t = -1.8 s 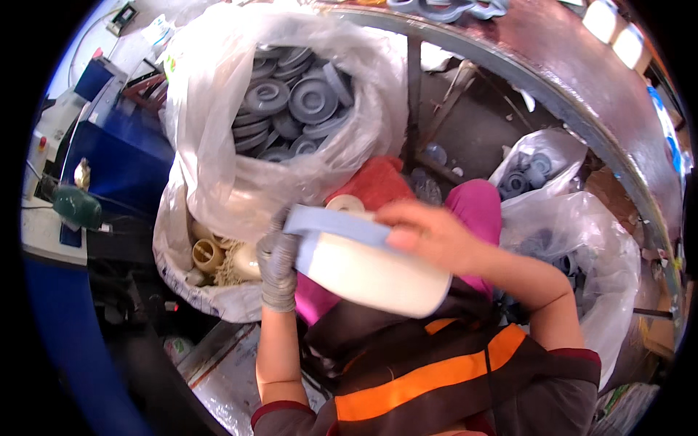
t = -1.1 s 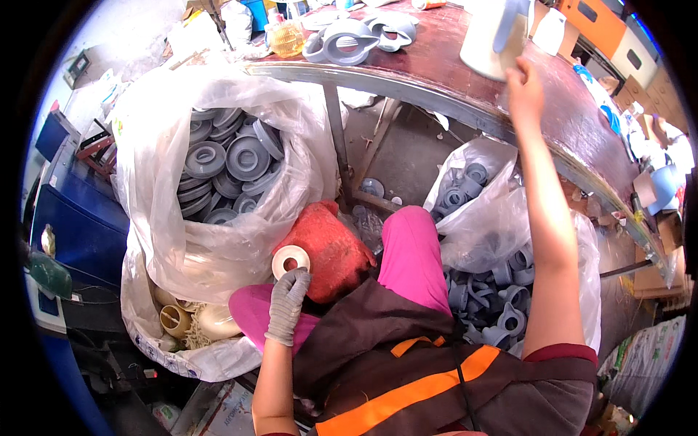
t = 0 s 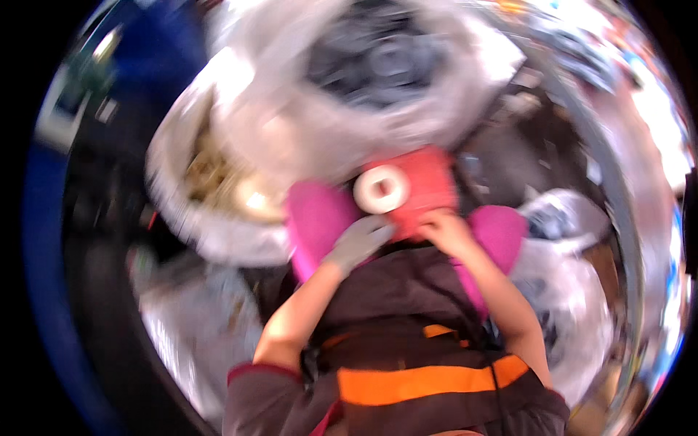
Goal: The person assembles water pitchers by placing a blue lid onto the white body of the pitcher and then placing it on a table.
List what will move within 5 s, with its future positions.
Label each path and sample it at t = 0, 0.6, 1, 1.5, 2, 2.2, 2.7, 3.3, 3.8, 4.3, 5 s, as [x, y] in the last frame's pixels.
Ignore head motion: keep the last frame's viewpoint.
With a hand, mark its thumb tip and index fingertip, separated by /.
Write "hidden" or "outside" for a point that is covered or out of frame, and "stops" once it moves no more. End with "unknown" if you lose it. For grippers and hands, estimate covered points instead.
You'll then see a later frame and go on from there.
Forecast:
white pitcher body: [260, 197] [260, 197] [260, 197] [282, 204] [207, 130] [238, 168] stops
white pitcher body: hidden hidden hidden hidden [192, 337] [192, 337] [240, 338] [219, 286] [401, 216] [400, 320] [405, 305]
thin white plastic sprue: hidden hidden hidden hidden hidden hidden hidden [250, 250] [310, 255] [415, 259] hidden
left hand: [391, 229]/[387, 232] [390, 223]/[388, 224] [327, 196]/[335, 192] [264, 211]/[265, 213] [226, 162]/[220, 155] [203, 221]/[199, 215] [230, 318]/[214, 317] [199, 253]/[214, 242] [379, 284]/[380, 272] [420, 301]/[428, 279] [230, 167]/[216, 156]
right hand: [423, 228]/[424, 221] [436, 212]/[438, 213] [437, 213]/[438, 214] [439, 215]/[439, 216] [438, 214]/[439, 215] [439, 216]/[439, 218] [442, 209]/[443, 209] [374, 256]/[375, 222] [471, 204]/[454, 186] [438, 283]/[437, 267] [443, 287]/[449, 280]

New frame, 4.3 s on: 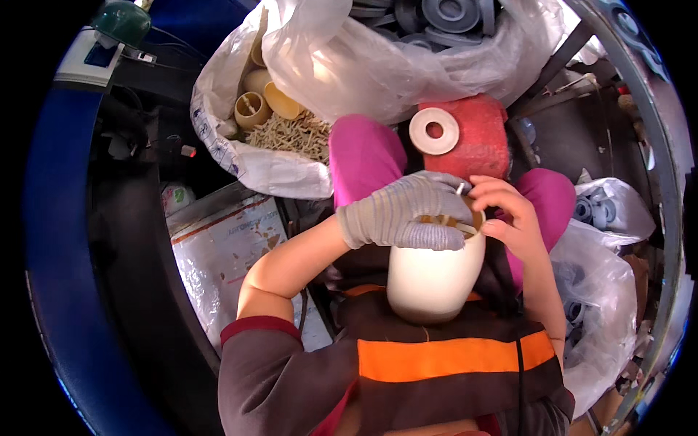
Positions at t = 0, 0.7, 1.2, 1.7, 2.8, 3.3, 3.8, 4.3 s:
white pitcher body: [434, 265] [442, 250] [497, 257] [480, 256] [466, 268] [446, 261] [443, 260] [444, 267]
blue pitcher lid with handle and spout: hidden hidden hidden hidden [561, 207] [496, 172] [472, 176] [470, 194]
left hand: [459, 240]/[472, 218] [273, 88]/[260, 81] [428, 157]/[452, 181] [454, 183]/[471, 191] [507, 211]/[522, 206] [450, 172]/[476, 178] [425, 142]/[464, 158] [426, 155]/[470, 172]
right hand: [481, 228]/[482, 211] [486, 234]/[493, 228] [546, 278]/[545, 281] [539, 270]/[532, 274] [534, 229]/[544, 225] [536, 197]/[539, 175] [519, 178]/[503, 177] [509, 191]/[499, 184]

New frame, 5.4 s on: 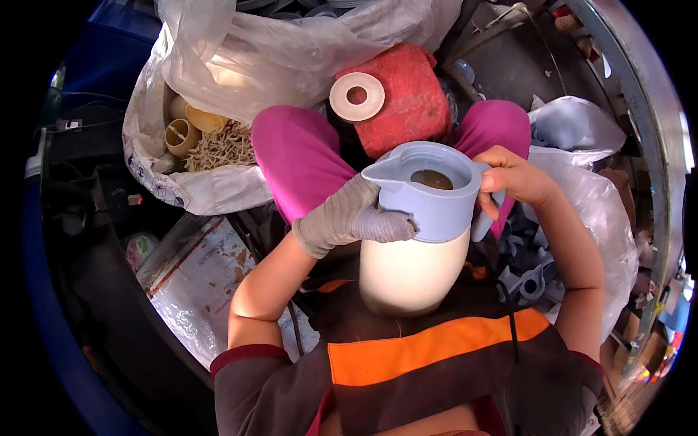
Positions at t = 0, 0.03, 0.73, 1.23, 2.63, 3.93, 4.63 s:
roll of tape: [357, 97] [357, 97] [277, 62] [431, 33] hidden hidden hidden
white pitcher body: [413, 265] [413, 264] [402, 99] [403, 113] [410, 133] [317, 94] [372, 141]
blue pitcher lid with handle and spout: [426, 190] [426, 189] [425, 52] [422, 81] [366, 75] [241, 120] [249, 113]
round blue pitcher base: hidden hidden hidden hidden hidden [391, 57] [471, 168]
left hand: [419, 226]/[436, 169] [418, 223]/[435, 169] [295, 41]/[266, 24] [441, 56]/[442, 0] [368, 77]/[362, 62] [227, 119]/[255, 106] [241, 114]/[245, 76]
right hand: [478, 179]/[484, 197] [479, 178]/[487, 197] [462, 82]/[452, 68] [448, 110]/[456, 94] [416, 72]/[414, 72] [430, 121]/[429, 96] [457, 93]/[449, 101]

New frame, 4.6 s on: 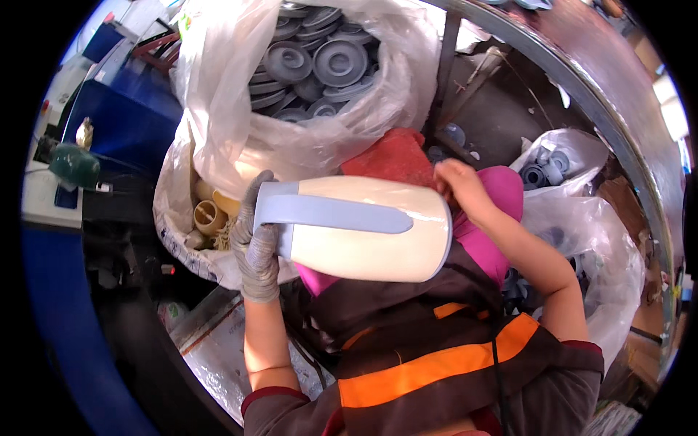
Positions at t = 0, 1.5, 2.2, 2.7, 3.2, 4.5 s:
roll of tape: hidden hidden hidden hidden [379, 179] [395, 172]
red padded stool: [390, 161] [389, 184] [389, 193] [384, 184] [391, 182] [391, 182]
white pitcher body: hidden hidden hidden hidden [279, 365] [334, 210]
left hand: [273, 220]/[270, 188] [358, 218]/[357, 214] [361, 201]/[354, 199] [345, 198]/[344, 197] [366, 182]/[365, 181] [282, 266]/[259, 252]
right hand: [437, 170]/[432, 179] [391, 173]/[387, 158] [393, 185]/[388, 165] [381, 174]/[379, 159] [384, 186]/[379, 169] [379, 206]/[368, 182]

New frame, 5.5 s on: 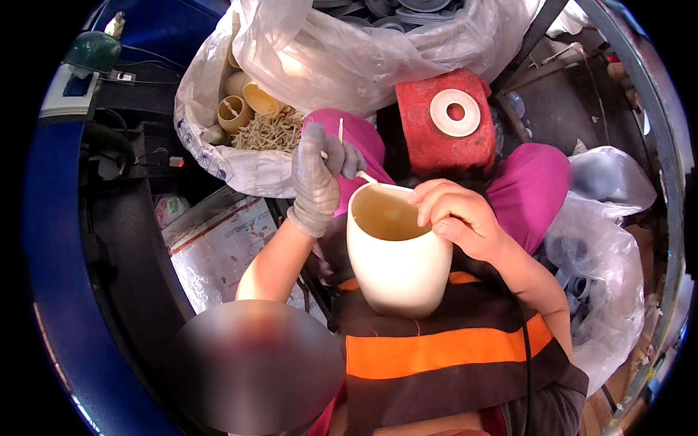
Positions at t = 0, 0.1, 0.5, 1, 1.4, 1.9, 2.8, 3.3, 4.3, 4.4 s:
white pitcher body: [399, 251] [400, 248] [412, 255] [436, 241] [372, 235] [369, 224] [434, 243] [445, 239] [459, 257] [458, 259]
blue pitcher lid with handle and spout: hidden hidden hidden hidden hidden hidden [502, 153] [491, 137] [496, 170] [493, 176]
thin white plastic sprue: [347, 159] [355, 155] [366, 163] hidden hidden hidden hidden hidden hidden hidden
left hand: [305, 120]/[326, 169] [323, 117]/[336, 160] [328, 114]/[334, 174] [241, 99]/[226, 86] [408, 137]/[419, 171] [406, 154]/[419, 150] [425, 133]/[468, 149] [429, 171]/[447, 156] [454, 183]/[482, 165] [457, 181]/[484, 166]
right hand: [434, 232]/[437, 230] [438, 224]/[441, 221] [423, 198]/[414, 195] [481, 182]/[474, 183] [556, 228]/[546, 234] [527, 277]/[531, 280] [552, 179]/[543, 150] [543, 149]/[526, 137] [540, 176]/[529, 163] [536, 183]/[528, 168]

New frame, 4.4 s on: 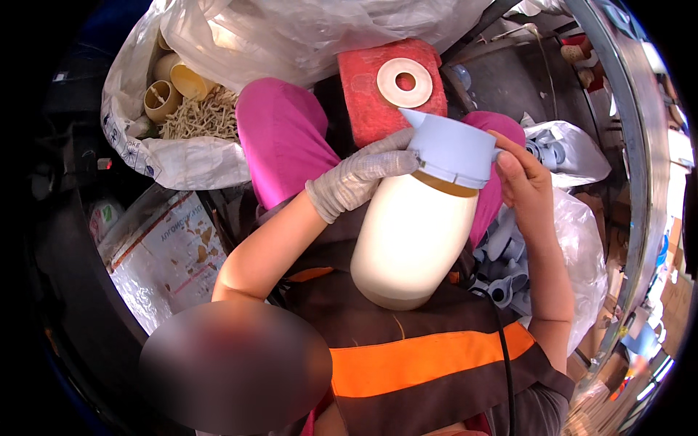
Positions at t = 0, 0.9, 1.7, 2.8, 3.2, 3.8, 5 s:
roll of tape: [405, 83] [405, 83] [418, 82] outside [465, 28] outside hidden
white pitcher body: [413, 238] [405, 245] [438, 241] [403, 98] [406, 104] [437, 81] [440, 130]
blue pitcher lid with handle and spout: [453, 149] [413, 155] [487, 174] [413, 61] [438, 75] [465, 36] [410, 61]
left hand: [420, 157]/[444, 140] [403, 174]/[419, 141] [430, 102]/[418, 61] [512, 25]/outside [474, 70]/[495, 16] outside [416, 77]/[410, 50]
right hand: [502, 157]/[491, 142] [468, 157]/[456, 136] [536, 192]/[533, 222] [456, 109]/[475, 102] [455, 113]/[474, 105] [490, 100]/[494, 94] [479, 68]/[468, 56]

